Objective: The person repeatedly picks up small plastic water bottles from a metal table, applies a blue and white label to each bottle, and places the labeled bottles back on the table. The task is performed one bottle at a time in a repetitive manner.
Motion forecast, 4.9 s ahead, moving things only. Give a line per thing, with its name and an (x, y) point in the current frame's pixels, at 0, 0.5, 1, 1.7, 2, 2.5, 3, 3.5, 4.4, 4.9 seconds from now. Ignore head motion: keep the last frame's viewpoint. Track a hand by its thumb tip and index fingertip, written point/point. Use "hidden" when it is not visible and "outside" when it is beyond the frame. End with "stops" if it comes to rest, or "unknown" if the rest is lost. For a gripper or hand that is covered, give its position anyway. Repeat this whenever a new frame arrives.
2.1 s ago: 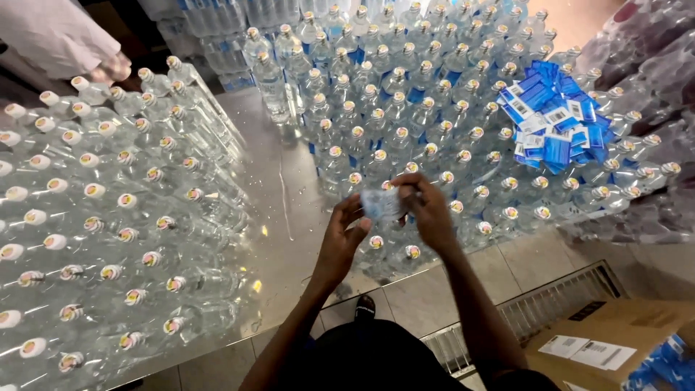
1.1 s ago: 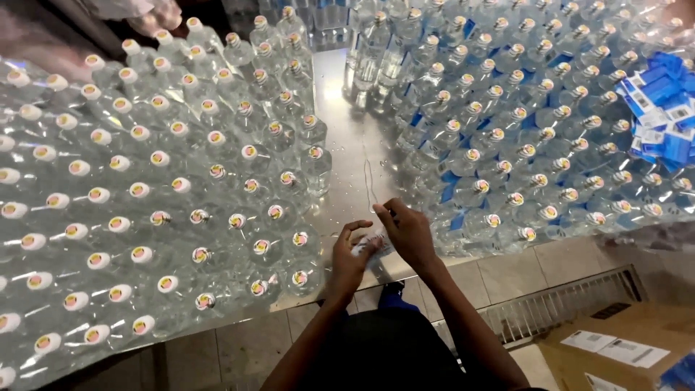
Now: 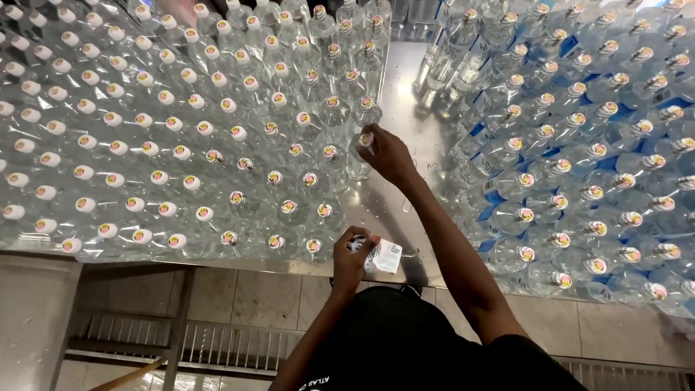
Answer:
clear plastic water bottle: (364, 155) (414, 200) (433, 205) (433, 205) (433, 205) (433, 205) (433, 205) (433, 205) (433, 205) (443, 205)
blue and white sleeve label: (379, 254) (397, 237) (406, 224) (408, 221) (408, 224) (422, 227) (418, 227) (422, 211) stops
left hand: (378, 232)/(370, 240) (392, 225)/(388, 243) (405, 226)/(404, 229) (405, 226)/(413, 224) (394, 225)/(404, 229) (417, 234)/(424, 220) (416, 247)/(419, 221) (395, 209)/(419, 192) (407, 196)/(424, 176) (411, 189)/(420, 166)
right hand: (360, 151)/(363, 134) (411, 202)/(417, 186) (416, 231)/(421, 228) (420, 240)/(421, 231) (424, 239)/(421, 229) (436, 226)/(432, 216) (429, 231)/(437, 206) (434, 216)/(435, 206) (439, 208)/(442, 201) (434, 191)/(428, 180)

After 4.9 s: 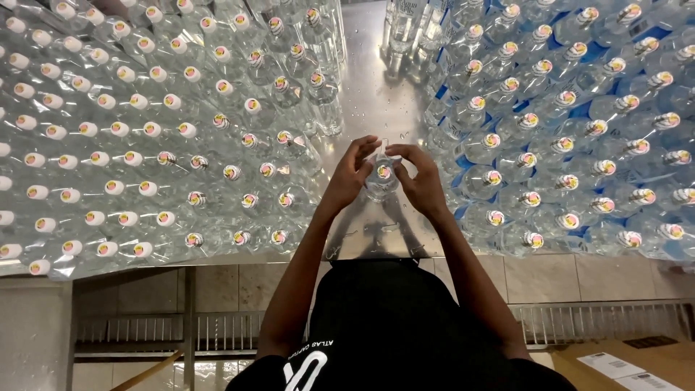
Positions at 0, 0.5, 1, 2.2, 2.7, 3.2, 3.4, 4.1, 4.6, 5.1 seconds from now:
clear plastic water bottle: (382, 180) (382, 180) (384, 179) (383, 178) (381, 156) (422, 25) stops
blue and white sleeve label: (382, 187) (385, 187) (384, 188) (383, 188) (381, 168) (416, 36) stops
blue and white sleeve label: hidden hidden hidden hidden hidden hidden hidden hidden (645, 108) (383, 208)
left hand: (372, 162)/(378, 136) (367, 163)/(376, 148) (362, 171)/(369, 155) (361, 186)/(363, 180) (359, 168)/(363, 168) (355, 216)/(354, 208) (359, 224)/(356, 214) (401, 206)/(398, 198) (458, 212)/(461, 192) (388, 197)/(386, 187)
right hand: (396, 161)/(387, 150) (399, 168)/(391, 160) (400, 176)/(397, 159) (382, 184)/(392, 154) (381, 154)/(384, 137) (415, 16)/outside (471, 19)/outside outside (628, 140)/(635, 139) (399, 173)/(410, 172)

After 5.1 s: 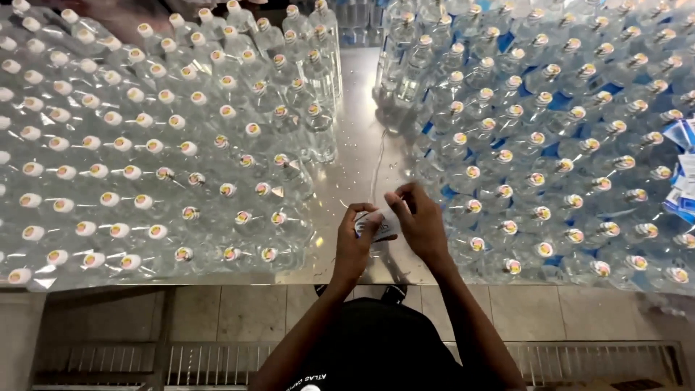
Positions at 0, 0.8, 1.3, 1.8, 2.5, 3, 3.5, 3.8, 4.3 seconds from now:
blue and white sleeve label: (376, 226) (342, 233) (352, 230) (351, 227) (388, 230) (416, 240) (422, 236) (428, 238) (430, 240)
pile of blue and white labels: (683, 168) (683, 168) (683, 168) (683, 168) (683, 168) (683, 168) outside outside outside
left hand: (381, 214)/(379, 206) (340, 229)/(340, 216) (351, 226)/(345, 224) (345, 229)/(336, 223) (384, 228)/(384, 227) (409, 240)/(402, 241) (414, 237)/(407, 237) (420, 239)/(413, 241) (423, 240)/(416, 241)
right hand: (392, 193)/(401, 194) (352, 203)/(363, 213) (348, 238)/(354, 208) (350, 237)/(353, 207) (444, 218)/(442, 189) outside outside outside outside

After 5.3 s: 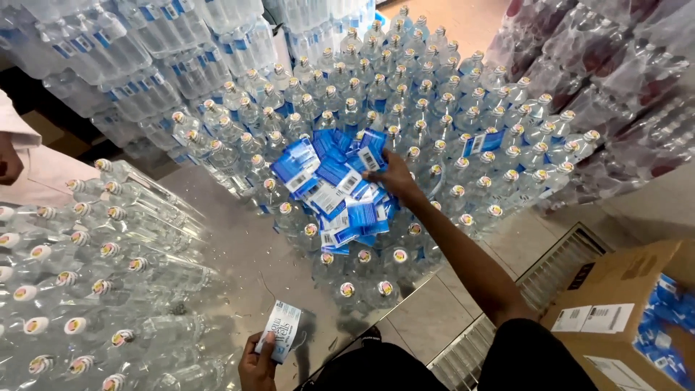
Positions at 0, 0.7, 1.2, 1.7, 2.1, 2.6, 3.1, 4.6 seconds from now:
blue and white sleeve label: (280, 331) (300, 321) (281, 339) (253, 358) (261, 344) (282, 327) (295, 323) hidden
blue and white sleeve label: (482, 142) (482, 142) (482, 142) (482, 142) (482, 142) (483, 148) (437, 191) hidden
left hand: (271, 334)/(271, 334) (292, 323)/(293, 323) (275, 340)/(278, 341) (244, 360)/(248, 358) (251, 347)/(252, 348) (272, 332)/(272, 334) (286, 327)/(284, 329) (210, 350)/(237, 359)
right hand: (362, 172)/(369, 157) (365, 115)/(376, 114) (307, 149)/(299, 152) (275, 165)/(269, 168) (352, 195)/(335, 177) (478, 150)/(484, 142) (443, 198)/(436, 197) (230, 363)/(255, 364)

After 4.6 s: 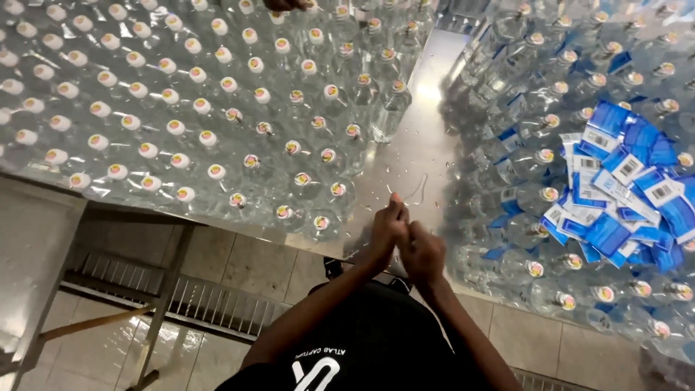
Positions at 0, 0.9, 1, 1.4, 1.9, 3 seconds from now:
blue and white sleeve label: hidden (410, 237) (412, 228) (414, 234) (412, 239) (393, 260)
left hand: (396, 200)/(407, 225) (418, 224)/(411, 226) (420, 223)/(412, 227) (418, 230)/(416, 216) (415, 225)/(407, 225) (390, 237)/(385, 251)
right hand: (401, 223)/(411, 240) (414, 235)/(418, 208) (415, 236)/(419, 210) (432, 232)/(429, 219) (429, 223)/(423, 219) (411, 246)/(406, 255)

